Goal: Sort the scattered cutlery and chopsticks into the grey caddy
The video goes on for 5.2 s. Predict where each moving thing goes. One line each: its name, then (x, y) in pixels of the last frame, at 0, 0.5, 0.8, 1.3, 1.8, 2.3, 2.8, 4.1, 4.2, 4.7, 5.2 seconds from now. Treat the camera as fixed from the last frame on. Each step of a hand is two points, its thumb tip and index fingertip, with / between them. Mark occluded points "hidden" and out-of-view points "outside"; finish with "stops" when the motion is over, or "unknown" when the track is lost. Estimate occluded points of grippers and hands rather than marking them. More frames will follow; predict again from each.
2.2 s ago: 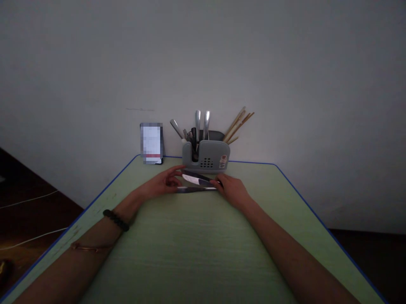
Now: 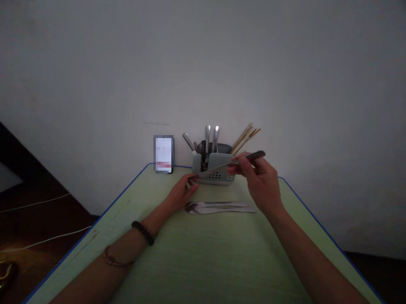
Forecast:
steel table knife: (228, 165) (228, 127) (215, 139) (210, 141) (197, 138) (197, 138) (197, 138) hidden hidden hidden hidden
silver-handled utensil: (207, 139) (207, 139) (207, 139) (207, 139) (207, 139) (201, 139) (202, 136) (195, 137) stops
left hand: (197, 185)/(197, 177) (195, 187)/(196, 174) (195, 188)/(197, 175) (195, 188)/(197, 176) (196, 188)/(198, 177) (196, 188)/(198, 178) (196, 189)/(199, 178) (190, 142)/(191, 136) (192, 142)/(192, 137) (197, 136)/(198, 129) (196, 140)/(193, 124)
right hand: (239, 156)/(235, 158) (240, 109)/(238, 113) (218, 125)/(219, 128) (211, 137)/(213, 129) (207, 139)/(212, 139) (206, 142)/(211, 143) (201, 139)/(207, 138) (192, 133)/(193, 126) (192, 132)/(191, 125) (212, 117)/(208, 116) (208, 128)/(207, 128)

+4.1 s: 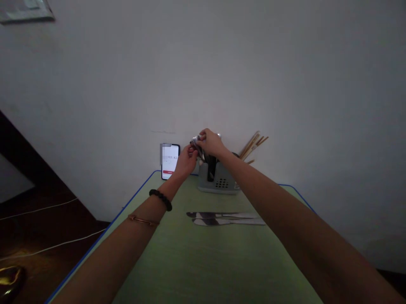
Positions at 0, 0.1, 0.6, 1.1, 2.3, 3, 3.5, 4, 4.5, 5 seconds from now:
left hand: (197, 151)/(197, 145) (199, 151)/(199, 146) (204, 145)/(205, 139) (203, 149)/(200, 134) (210, 164)/(213, 159) (208, 170)/(209, 159) (210, 212)/(212, 200) (216, 221)/(217, 211) (214, 215)/(217, 210) (213, 211)/(211, 211)
right hand: (199, 142)/(199, 135) (199, 141)/(197, 134) (219, 127)/(215, 126) (215, 138)/(213, 137) (219, 146)/(218, 142) (221, 157)/(219, 147) (227, 210)/(226, 201) (226, 210)/(226, 207) (227, 207)/(231, 211) (231, 202)/(235, 215)

